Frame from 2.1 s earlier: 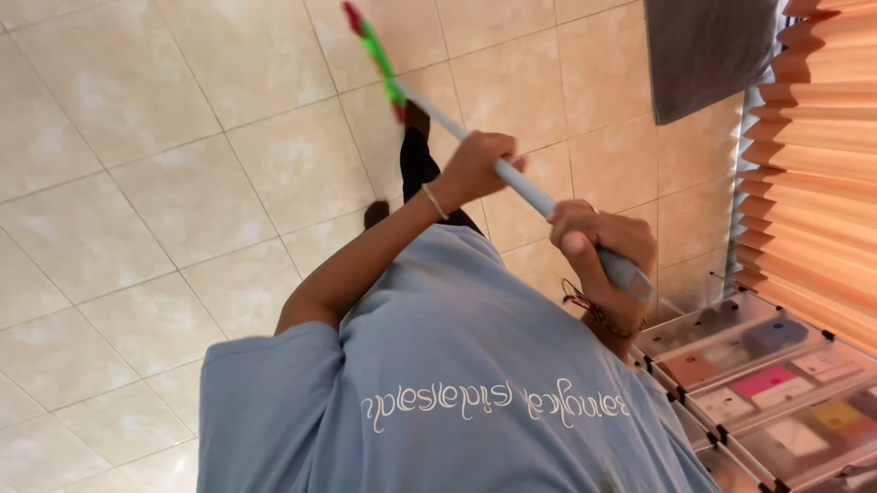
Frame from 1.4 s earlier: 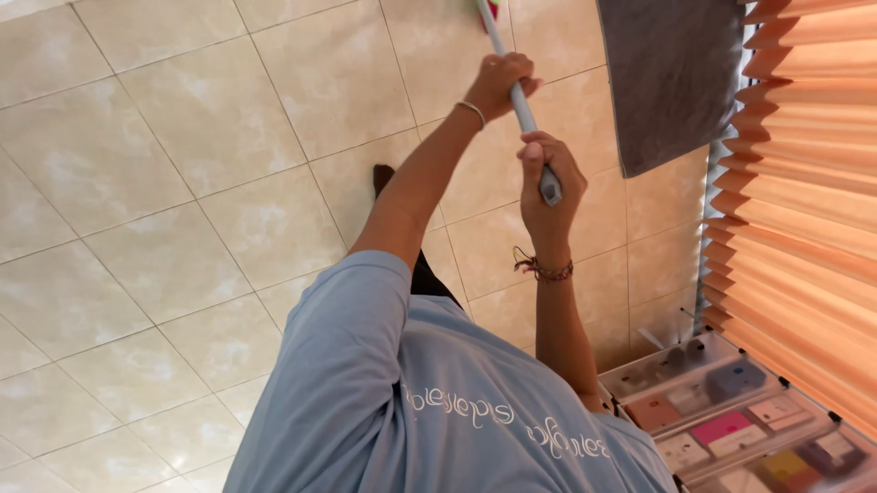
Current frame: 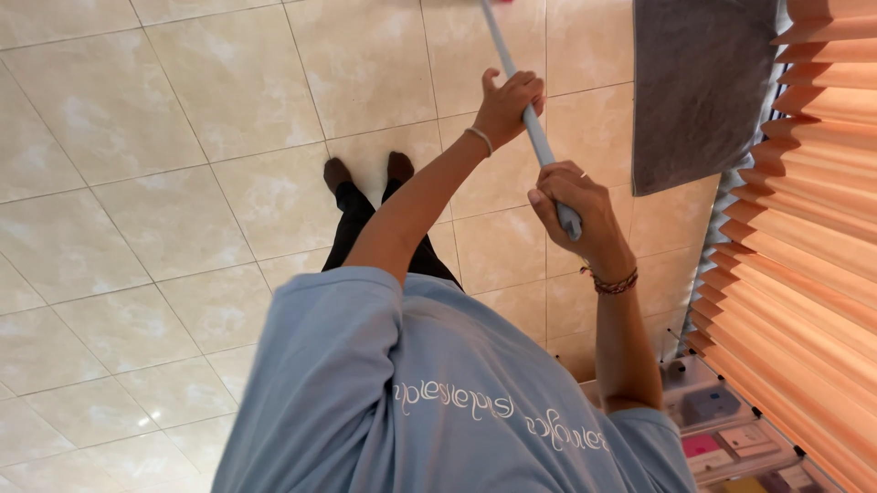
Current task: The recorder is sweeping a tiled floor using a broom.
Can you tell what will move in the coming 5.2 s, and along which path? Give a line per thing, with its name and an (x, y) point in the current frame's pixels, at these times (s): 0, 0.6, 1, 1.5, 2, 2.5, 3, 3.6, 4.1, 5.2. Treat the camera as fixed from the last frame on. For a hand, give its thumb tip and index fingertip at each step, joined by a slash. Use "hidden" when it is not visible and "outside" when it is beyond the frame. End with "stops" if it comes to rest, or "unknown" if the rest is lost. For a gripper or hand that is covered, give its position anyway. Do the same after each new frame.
broom with gray handle and multicolored bristles: (514, 79) (476, 95) (351, 136) (273, 157) (277, 186) (370, 173) (344, 53) (181, 1) outside outside
left hand: (539, 101)/(534, 102) (512, 109)/(508, 113) (406, 150)/(403, 151) (382, 152)/(372, 160) (361, 186)/(348, 189) (481, 210)/(465, 213) (409, 76)/(396, 82) (315, 35)/(301, 46) (212, 19)/(195, 34) outside/(13, 10)
right hand: (532, 192)/(545, 204) (499, 192)/(508, 206) (405, 219)/(419, 239) (388, 287)/(390, 292) (325, 257)/(335, 267) (473, 427)/(475, 401) (362, 97)/(373, 127) (128, 85)/(156, 103) outside outside

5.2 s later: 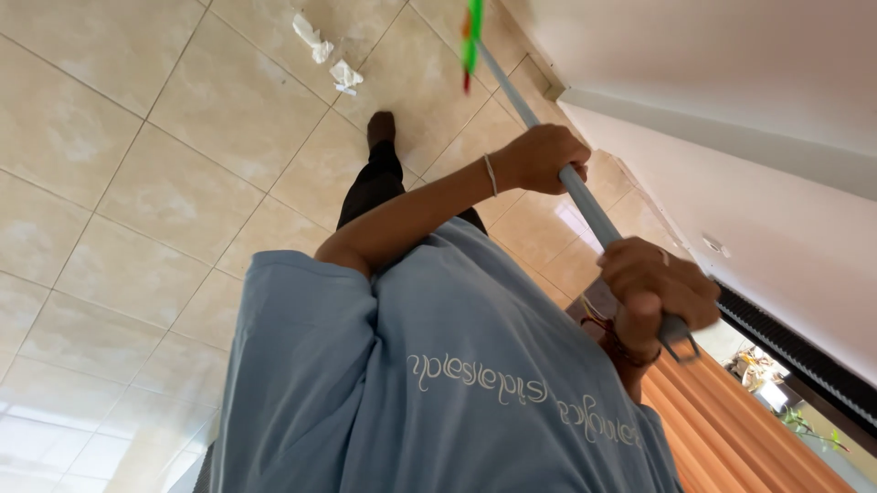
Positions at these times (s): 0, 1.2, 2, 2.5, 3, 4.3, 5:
broom with gray handle and multicolored bristles: (534, 127) (503, 159) (284, 106) (371, 193) (274, 148) (257, 360) (357, 395)
left hand: (579, 173)/(568, 173) (545, 197)/(536, 192) (388, 30)/(374, 39) (390, 140)/(388, 150) (273, 65)/(283, 90) (241, 281)/(256, 289) (356, 338)/(377, 340)
right hand: (646, 292)/(619, 299) (609, 261)/(611, 267) outside/(610, 20) (353, 173)/(386, 168) (311, 222)/(337, 206) (288, 449)/(301, 430) (300, 451)/(320, 433)

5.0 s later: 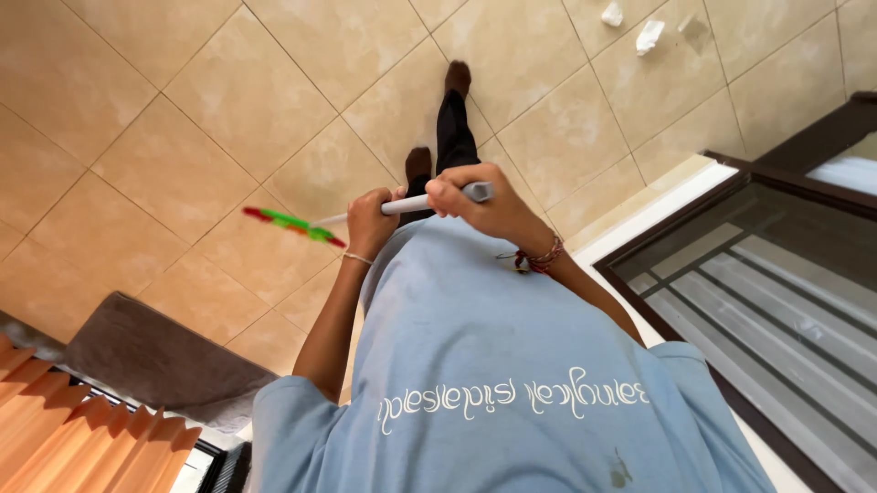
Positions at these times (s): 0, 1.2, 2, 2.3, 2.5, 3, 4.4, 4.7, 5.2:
broom with gray handle and multicolored bristles: (384, 208) (412, 9) outside outside outside (772, 31) (779, 61) outside outside
left hand: (404, 188)/(388, 208) (424, 37)/(424, 37) outside/(560, 4) outside outside (728, 165)/(695, 142) (686, 135)/(673, 121) (696, 50)/(682, 36) (772, 208)/(767, 197)
right hand: (437, 183)/(446, 211) outside outside outside outside outside outside/(845, 102) outside/(830, 66) outside

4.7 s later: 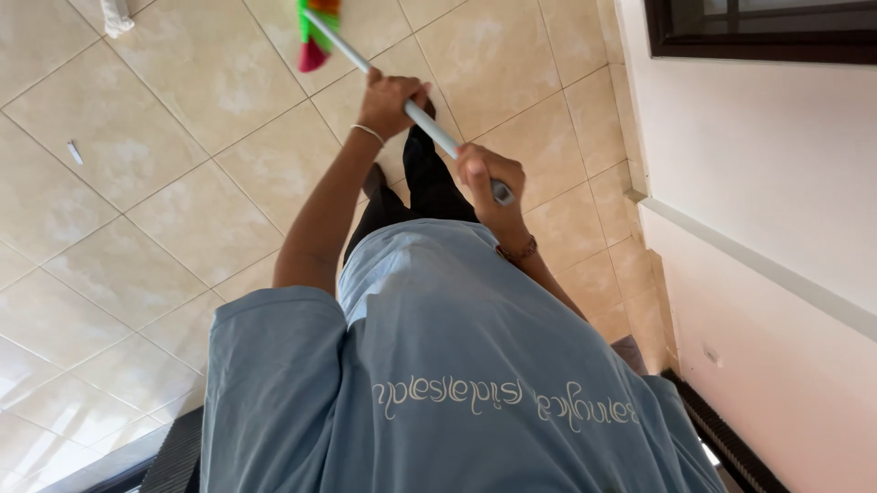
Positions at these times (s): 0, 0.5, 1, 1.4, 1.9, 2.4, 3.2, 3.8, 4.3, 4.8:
broom with gray handle and multicolored bristles: (391, 89) (574, 43) (599, 12) outside outside (635, 47) outside outside outside outside
left hand: (428, 94)/(413, 111) (621, 110)/(605, 115) (597, 42)/(596, 39) (634, 32)/(634, 29) (437, 27)/(436, 24) (674, 112)/(647, 108) outside outside outside outside
right hand: (476, 158)/(476, 184) (841, 234)/(782, 261) (661, 54)/(650, 89) (726, 59)/(710, 103) (565, 3)/(559, 55) (850, 191)/(817, 189) outside/(732, 9) outside unknown

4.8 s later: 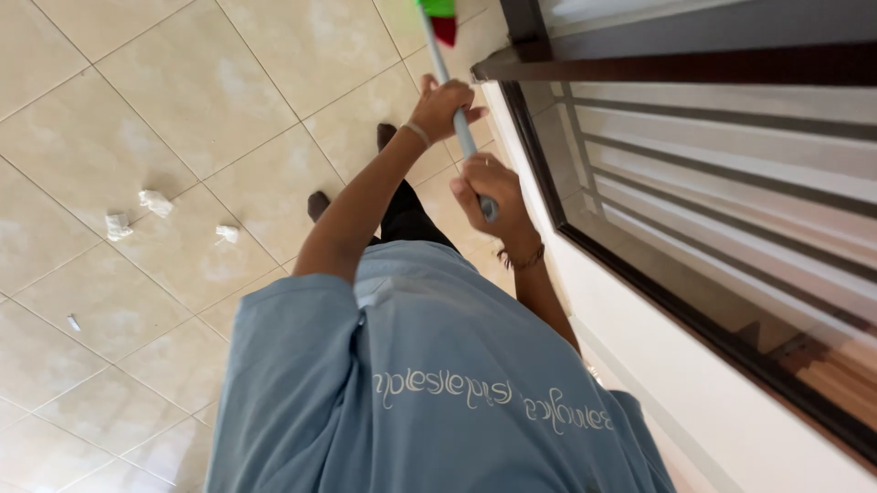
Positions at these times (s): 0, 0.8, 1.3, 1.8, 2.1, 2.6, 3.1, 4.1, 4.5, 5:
broom with gray handle and multicolored bristles: (451, 99) (376, 73) (314, 100) (108, 198) (45, 374) (57, 294) outside outside outside (188, 436)
left hand: (487, 114)/(460, 120) (430, 70)/(415, 83) (403, 55)/(395, 83) (185, 135)/(195, 151) (92, 271)/(109, 299) (90, 206)/(116, 214) outside outside outside (212, 386)/(224, 383)
right hand: (454, 175)/(474, 192) (438, 112)/(456, 140) (338, 151)/(394, 177) (133, 210)/(201, 215) outside outside outside outside outside (95, 470)/(106, 453)

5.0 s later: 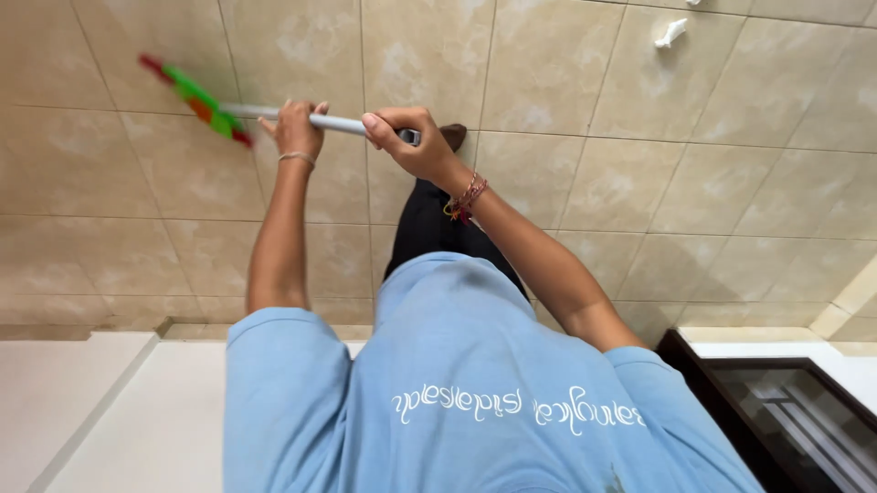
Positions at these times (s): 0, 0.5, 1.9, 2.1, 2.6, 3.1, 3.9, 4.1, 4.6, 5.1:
broom with gray handle and multicolored bristles: (302, 118) (561, 77) (551, 98) (598, 91) (728, 49) (838, 40) outside outside outside outside
left hand: (325, 105)/(320, 117) (579, 91)/(569, 90) (551, 106)/(537, 108) (578, 99)/(566, 103) (689, 79)/(681, 78) (791, 75)/(772, 80) outside outside outside outside
right hand: (371, 123)/(384, 149) (682, 191)/(656, 227) (720, 214)/(690, 229) (719, 189)/(703, 207) outside outside outside outside outside outside

